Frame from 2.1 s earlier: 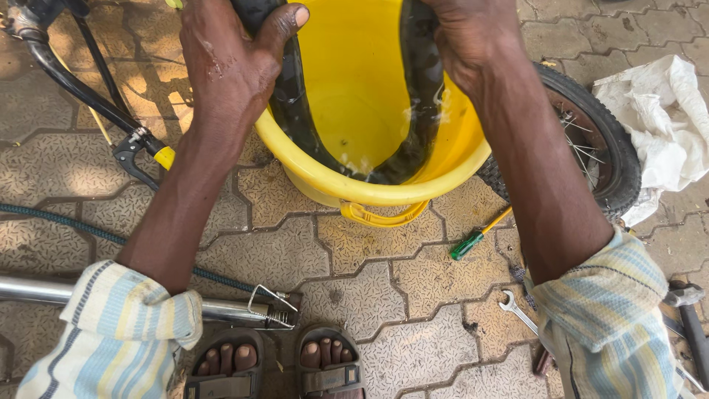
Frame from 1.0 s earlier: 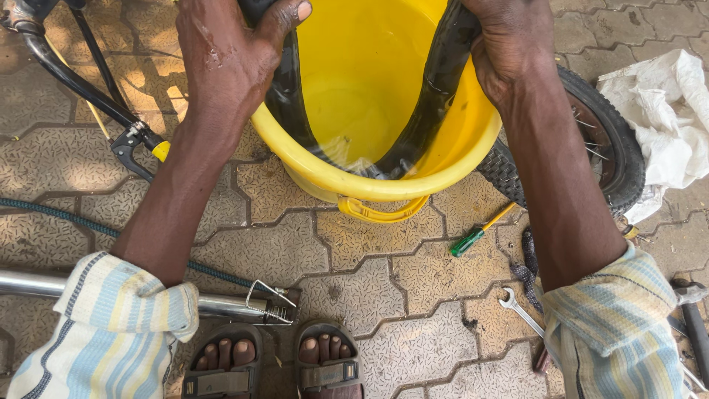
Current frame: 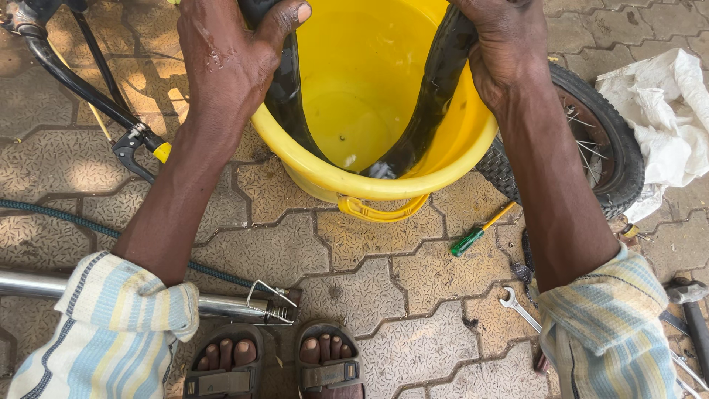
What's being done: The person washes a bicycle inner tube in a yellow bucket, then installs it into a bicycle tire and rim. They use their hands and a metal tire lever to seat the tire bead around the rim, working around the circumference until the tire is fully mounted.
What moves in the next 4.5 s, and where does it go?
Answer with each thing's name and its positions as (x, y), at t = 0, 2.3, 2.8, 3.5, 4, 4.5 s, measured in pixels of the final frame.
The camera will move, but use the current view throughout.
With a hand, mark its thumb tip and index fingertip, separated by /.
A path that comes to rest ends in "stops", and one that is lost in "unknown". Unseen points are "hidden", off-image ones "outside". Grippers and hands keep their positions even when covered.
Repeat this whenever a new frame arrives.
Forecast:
black rubber inner tube: (423, 124) (629, 166) (521, 165) stops
yellow plastic bucket: (371, 98) (372, 89) (388, 85) (375, 95) (371, 92) (388, 90)
chrome floor pump with hose: (133, 297) (133, 297) (133, 297) (102, 284) (184, 345) (172, 329)
left hand: (296, 24)/outside (294, 72)/(282, 2) (189, 147)/(189, 89) (221, 280)/(218, 254) (301, 309)/(305, 295) (273, 44)/(274, 58)
right hand: outside (567, 207)/(604, 177) (521, 181)/(550, 171) (441, 171)/(474, 145) (444, 179)/(460, 151) (506, 83)/(497, 82)

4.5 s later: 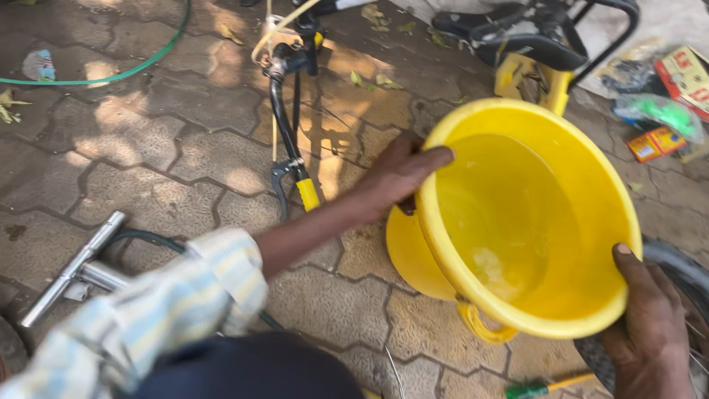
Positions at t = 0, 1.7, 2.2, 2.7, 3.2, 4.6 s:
black rubber inner tube: (681, 272) (681, 272) (681, 272) (681, 272) outside (549, 266)
yellow plastic bucket: (518, 219) (154, 92) (198, 140) (247, 194) stops
small spoked bicycle wheel with tire: (681, 316) (681, 316) (681, 316) (681, 316) (681, 316) (539, 266)
left hand: (448, 153)/(431, 156) (4, 118)/(13, 117) unknown
right hand: (628, 257)/(616, 251) (212, 9)/(198, 20) (308, 136)/(315, 123) outside outside/(701, 395) (562, 358)/(569, 371)

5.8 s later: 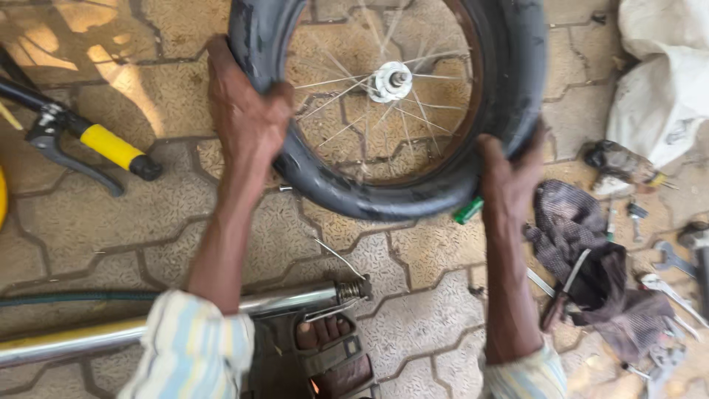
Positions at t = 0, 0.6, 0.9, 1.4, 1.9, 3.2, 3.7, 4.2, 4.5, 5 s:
black rubber inner tube: (388, 100) (381, 113) (374, 116) (379, 104) (367, 97) (378, 77) (379, 79) (380, 79) (380, 77) (369, 74)
left hand: (283, 85)/(227, 32) (275, 124)/(239, 92) (269, 135)/(226, 101) (276, 105)/(223, 64) (373, 232)/(353, 182) (373, 227)/(359, 180) (373, 225)/(359, 178) (375, 228)/(360, 179) (374, 224)/(361, 179) (368, 193)/(359, 173)
right hand: (491, 138)/(532, 106) (483, 150)/(529, 118) (479, 141)/(524, 110) (481, 107)/(547, 75) (364, 154)/(376, 162) (369, 172)/(360, 159) (369, 160)/(364, 161) (365, 171)/(356, 159) (364, 154)/(358, 153) (584, 178)/(581, 190)

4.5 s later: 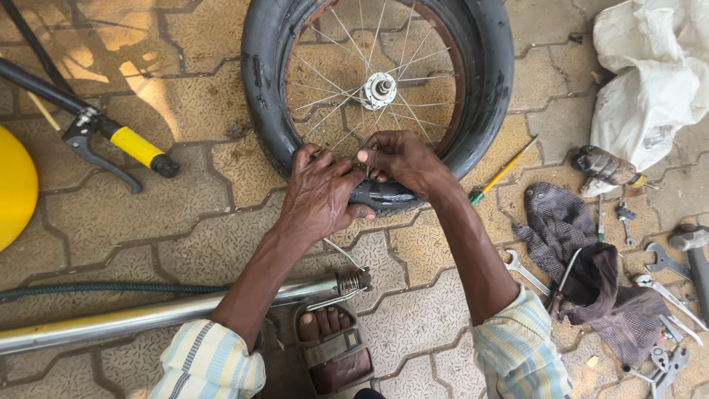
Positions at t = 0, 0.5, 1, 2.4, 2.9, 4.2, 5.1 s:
black rubber inner tube: (377, 89) (368, 87) (371, 97) (376, 100) (377, 104) (363, 105) (360, 122)
small spoked bicycle wheel with tire: (379, 90) (378, 89) (378, 89) (378, 88) (379, 96) (373, 98) (368, 99)
left hand: (373, 222)/(361, 181) (367, 193)/(359, 175) (351, 217)/(360, 173) (333, 158)/(343, 156) (322, 167)/(343, 161) (330, 214)/(338, 179) (330, 213)/(343, 196)
right hand: (363, 157)/(357, 156) (571, 180)/(568, 192) (519, 195)/(511, 198) (391, 162)/(385, 154) (380, 183)/(372, 173) (359, 225)/(372, 181) (366, 235)/(369, 209)

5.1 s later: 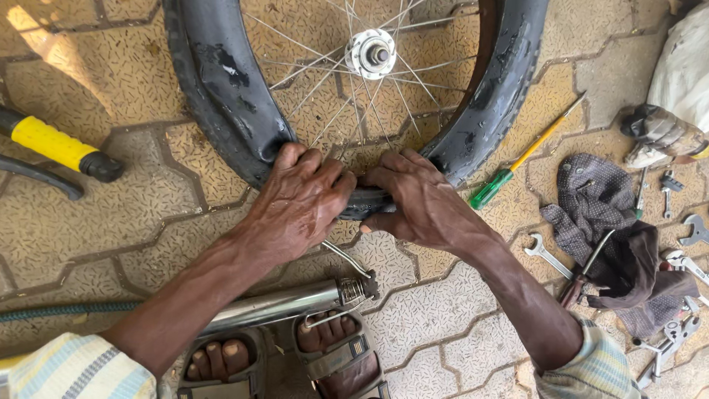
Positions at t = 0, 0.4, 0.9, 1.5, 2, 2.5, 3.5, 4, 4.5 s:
black rubber inner tube: (360, 83) (356, 85) (357, 88) (409, 98) (382, 102) (373, 106) (378, 107) (383, 113) (387, 111)
small spoked bicycle wheel with tire: (371, 54) (368, 55) (369, 55) (411, 79) (387, 82) (380, 85) (379, 91) (385, 96) (388, 96)
left hand: (326, 202)/(342, 181) (326, 218)/(342, 187) (319, 219)/(331, 190) (335, 246)/(360, 164) (337, 252)/(350, 180) (327, 254)/(338, 188) (332, 255)/(342, 200) (335, 250)/(349, 195) (331, 254)/(354, 189)
right hand: (371, 230)/(373, 195) (367, 225)/(362, 195) (358, 208)/(362, 192) (365, 226)/(365, 210) (374, 232)/(366, 219) (368, 240)/(356, 221) (363, 244)/(358, 230) (369, 248)/(364, 234) (372, 249)/(370, 237)

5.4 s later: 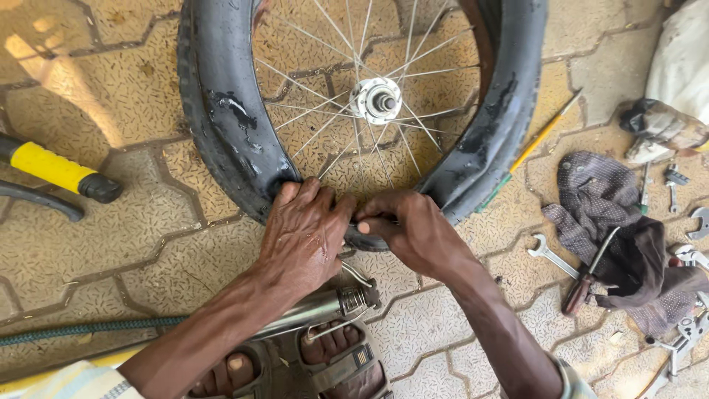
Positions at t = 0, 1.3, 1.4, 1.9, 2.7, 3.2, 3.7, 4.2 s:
black rubber inner tube: (368, 105) (359, 54) (357, 55) (361, 57) (362, 61) (363, 59) (360, 64) (362, 56)
small spoked bicycle wheel with tire: (377, 101) (360, 50) stops
left hand: (331, 259)/(341, 204) (294, 153)/(309, 140) (290, 157)/(307, 140) (293, 171)/(307, 139) (300, 192)/(308, 136) (304, 197)/(309, 135) (301, 185)/(309, 138) (295, 158)/(311, 139)
right hand: (365, 228)/(362, 226) (343, 149)/(331, 157) (352, 145)/(336, 150) (351, 145)/(335, 153) (341, 153)/(337, 155) (355, 133)/(340, 144) (354, 136)/(334, 147) (353, 146)/(332, 97)

